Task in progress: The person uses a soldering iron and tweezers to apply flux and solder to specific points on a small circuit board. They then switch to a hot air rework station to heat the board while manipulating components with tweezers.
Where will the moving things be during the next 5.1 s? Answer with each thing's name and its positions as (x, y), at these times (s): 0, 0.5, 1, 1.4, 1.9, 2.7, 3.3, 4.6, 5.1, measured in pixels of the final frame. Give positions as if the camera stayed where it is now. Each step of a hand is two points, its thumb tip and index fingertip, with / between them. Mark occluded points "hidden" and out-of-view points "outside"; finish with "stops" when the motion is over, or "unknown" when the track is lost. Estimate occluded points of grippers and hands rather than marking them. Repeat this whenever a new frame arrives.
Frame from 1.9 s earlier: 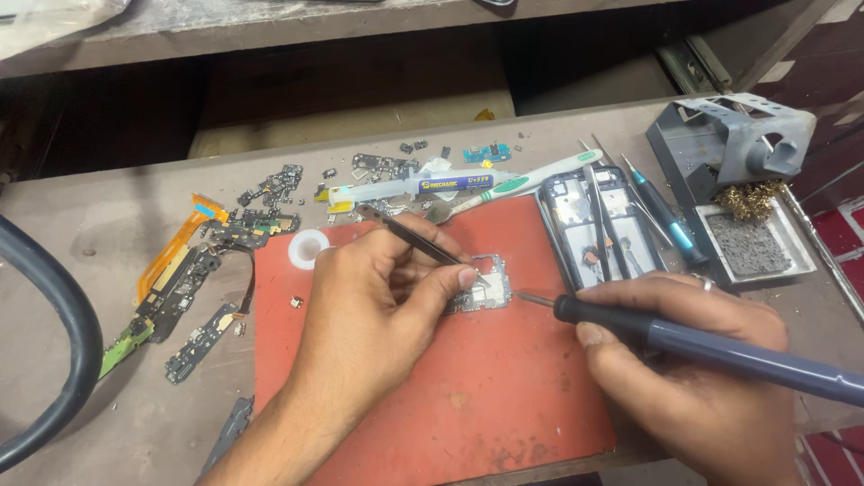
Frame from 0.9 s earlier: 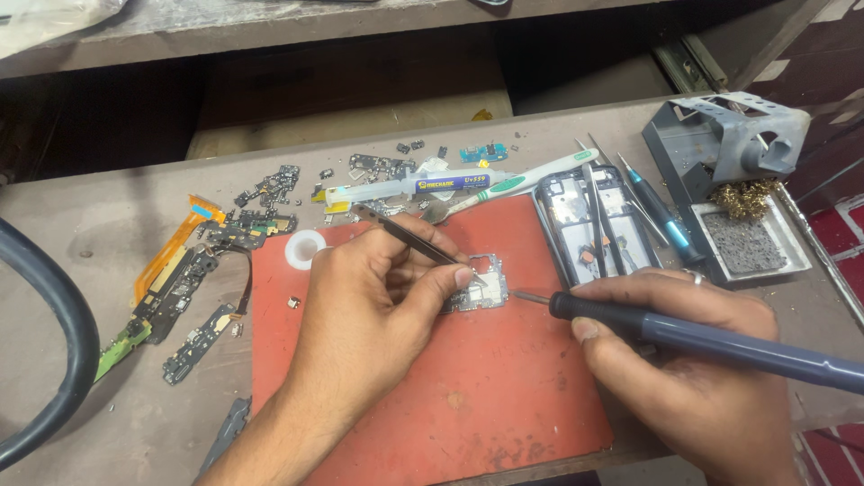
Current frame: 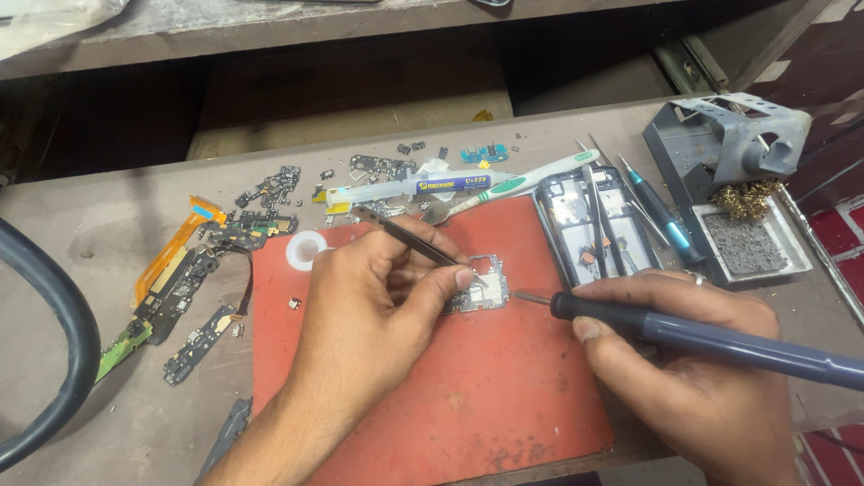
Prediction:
blue-handled soldering iron: (698, 340) (699, 341) (700, 340) (700, 340) (700, 342) (695, 333) (694, 331) (694, 329) (713, 328)
right hand: (589, 329)/(583, 296) (588, 328)/(585, 294) (588, 328)/(587, 293) (590, 329)/(586, 294) (589, 329)/(584, 298) (581, 317)/(580, 280) (582, 318)/(581, 281) (583, 319)/(581, 283) (595, 313)/(594, 274)

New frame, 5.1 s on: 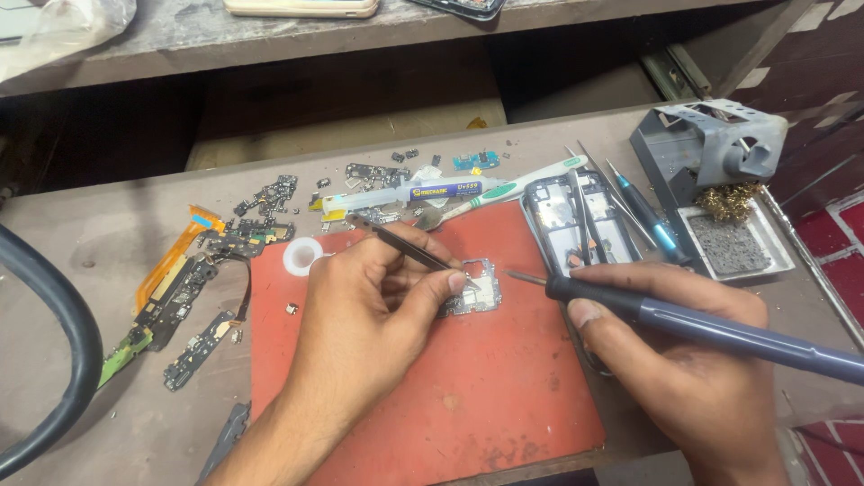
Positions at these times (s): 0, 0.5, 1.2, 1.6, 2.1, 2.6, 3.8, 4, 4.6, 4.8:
blue-handled soldering iron: (695, 325) (739, 345) outside outside outside outside stops
black tweezers: (412, 251) (406, 239) (725, 75) (755, 68) (748, 76) (705, 98) (386, 146) (386, 145) (391, 184) (403, 203)
flux syringe with blue label: (412, 193) (412, 193) (412, 193) (412, 193) (412, 193) (412, 193) (412, 193) (445, 170) (745, 56) (728, 148)
left hand: (452, 277)/(447, 268) (453, 268)/(445, 259) (750, 128)/(745, 99) (761, 119)/(740, 101) (755, 121)/(732, 106) (716, 135)/(701, 114) (417, 174)/(414, 156) (418, 175)/(416, 162) (436, 220)/(436, 200) (439, 237)/(442, 216)
right hand: (583, 313)/(583, 276) (621, 302)/(646, 272) outside (836, 125)/(845, 127) (787, 160)/(797, 150) (767, 209)/(792, 221) (484, 179)/(452, 163) (482, 169)/(443, 156) (648, 150)/(735, 48) (665, 211)/(853, 62)

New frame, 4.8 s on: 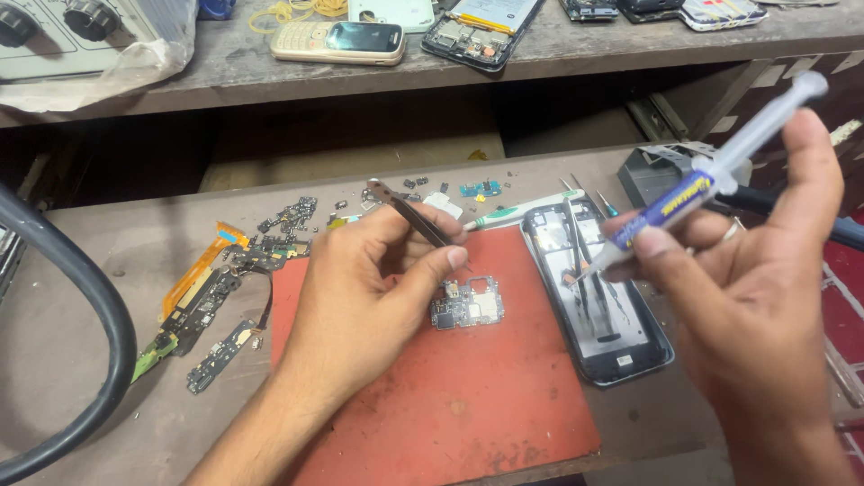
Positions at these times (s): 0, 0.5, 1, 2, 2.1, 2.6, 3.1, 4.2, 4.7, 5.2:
black tweezers: (420, 224) (434, 240) (443, 249) (441, 258) stops
flux syringe with blue label: (702, 182) (676, 215) (646, 228) (617, 237) (615, 238) (613, 241) (613, 241) (621, 258) (622, 259) (640, 254)
left hand: (452, 255)/(455, 237) (459, 271)/(461, 258) (469, 280)/(466, 270) (470, 285)/(471, 286) (471, 284)/(470, 285) (470, 286)/(471, 287) stops
right hand: (653, 236)/(805, 115) (623, 268)/(752, 175) (592, 277)/(776, 146) (579, 269)/(709, 171) (579, 268)/(707, 171) (587, 270)/(702, 184) (584, 266)/(703, 179) (589, 288)/(719, 195) (584, 286)/(711, 190) (590, 293)/(650, 225)

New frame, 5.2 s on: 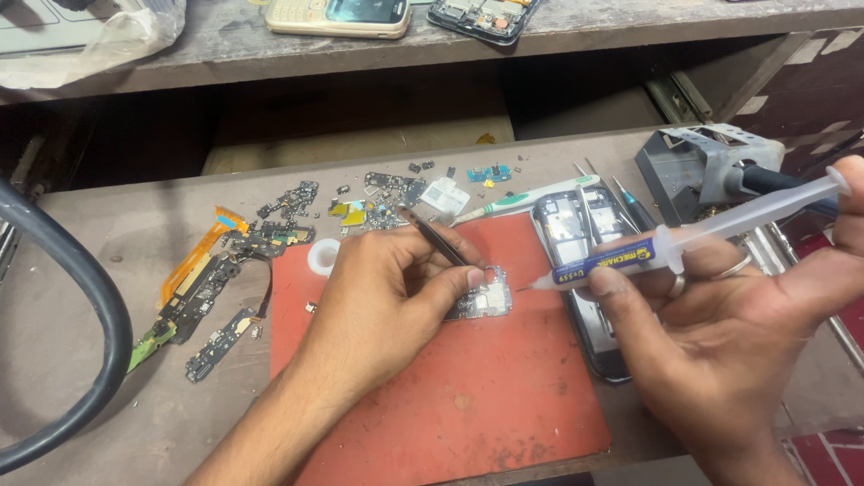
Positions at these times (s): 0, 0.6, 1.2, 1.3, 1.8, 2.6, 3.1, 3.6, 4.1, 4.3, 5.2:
black tweezers: (441, 246) (402, 262) (395, 265) stops
flux syringe with blue label: (668, 247) (604, 247) (595, 248) (592, 249) (590, 253) (590, 256) (595, 257) (592, 257) (590, 256) (586, 260) (582, 264)
left hand: (470, 277)/(472, 277) (429, 288)/(428, 284) (425, 292)/(430, 289) stops
right hand: (604, 286)/(678, 215) (562, 278)/(723, 171) (551, 275)/(702, 178) (551, 277)/(699, 180) (549, 280)/(698, 186) (546, 285)/(700, 187) (552, 285)/(708, 192) (554, 286)/(697, 193) (550, 285)/(705, 191) (544, 289)/(695, 193) (544, 292)/(690, 200)

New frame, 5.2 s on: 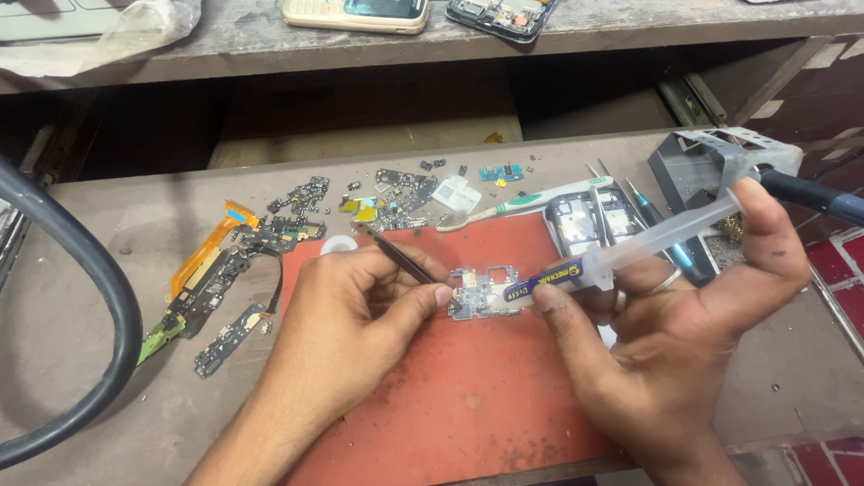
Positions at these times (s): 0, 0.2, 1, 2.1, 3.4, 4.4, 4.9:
flux syringe with blue label: (602, 263) (608, 261) (597, 246) (584, 247) (588, 245) (575, 247) (574, 247)
right hand: (561, 291)/(721, 199) (563, 288)/(734, 196) (553, 274)/(729, 171) (540, 276)/(703, 176) (537, 269)/(711, 182) (530, 272)/(688, 178) (535, 279)/(689, 189)

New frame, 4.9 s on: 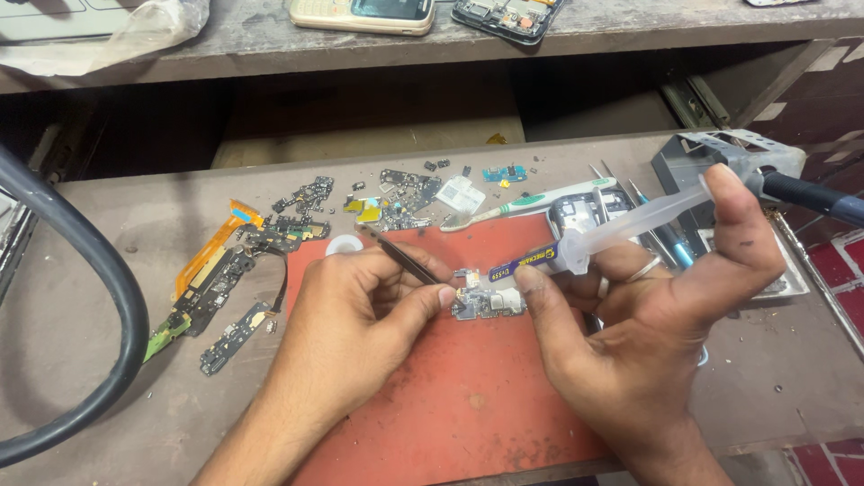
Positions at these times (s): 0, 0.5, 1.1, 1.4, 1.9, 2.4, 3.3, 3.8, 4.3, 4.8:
flux syringe with blue label: (581, 247) (598, 250) stops
right hand: (540, 279)/(697, 190) (550, 273)/(728, 183) (554, 276)/(726, 185) (557, 272)/(730, 184) (556, 273)/(724, 184) (554, 276)/(722, 186) (554, 275)/(725, 182) (552, 275)/(724, 185) (554, 281)/(722, 187) (554, 276)/(727, 177)

